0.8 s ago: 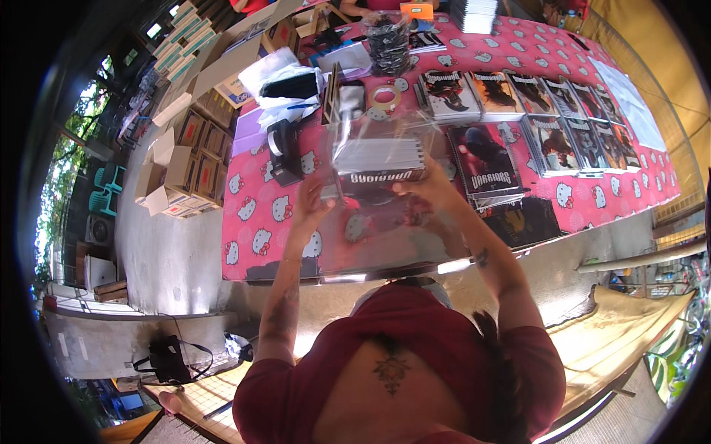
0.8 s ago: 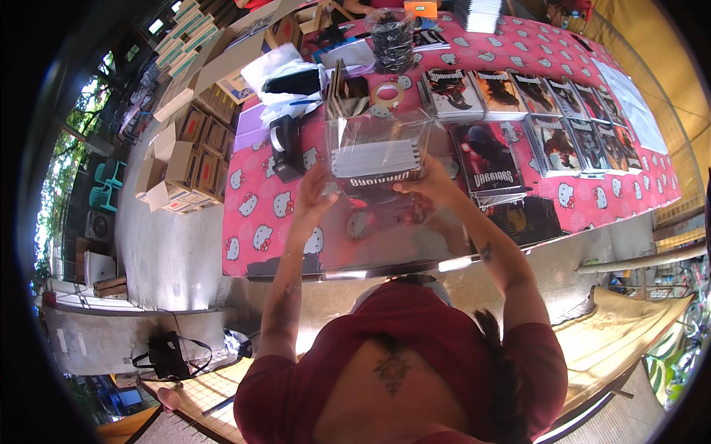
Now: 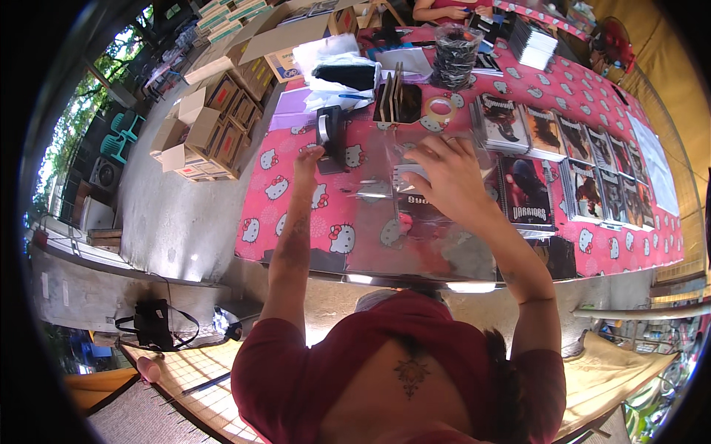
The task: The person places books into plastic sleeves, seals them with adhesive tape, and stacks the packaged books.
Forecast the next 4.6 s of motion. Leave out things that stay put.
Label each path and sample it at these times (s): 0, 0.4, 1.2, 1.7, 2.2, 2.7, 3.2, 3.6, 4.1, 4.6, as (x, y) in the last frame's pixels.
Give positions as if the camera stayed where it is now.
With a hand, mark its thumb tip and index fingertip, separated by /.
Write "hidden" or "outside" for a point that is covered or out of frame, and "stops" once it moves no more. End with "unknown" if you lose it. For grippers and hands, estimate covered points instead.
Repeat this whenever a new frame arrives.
left hand: (319, 152)/(320, 152) (322, 164)/(319, 162) (383, 151)/(388, 145) (444, 178)/(449, 165) (440, 145)/(445, 137) (408, 181)/(414, 153) (413, 186)/(416, 168) (421, 173)/(422, 166) (311, 153)/(312, 154) (313, 149)/(306, 152)
right hand: (410, 177)/(412, 159) (395, 181)/(399, 153) (419, 183)/(424, 147) (439, 220)/(432, 189) (428, 152)/(431, 145) (442, 188)/(433, 153) (436, 189)/(440, 180) (439, 174)/(438, 156) stops

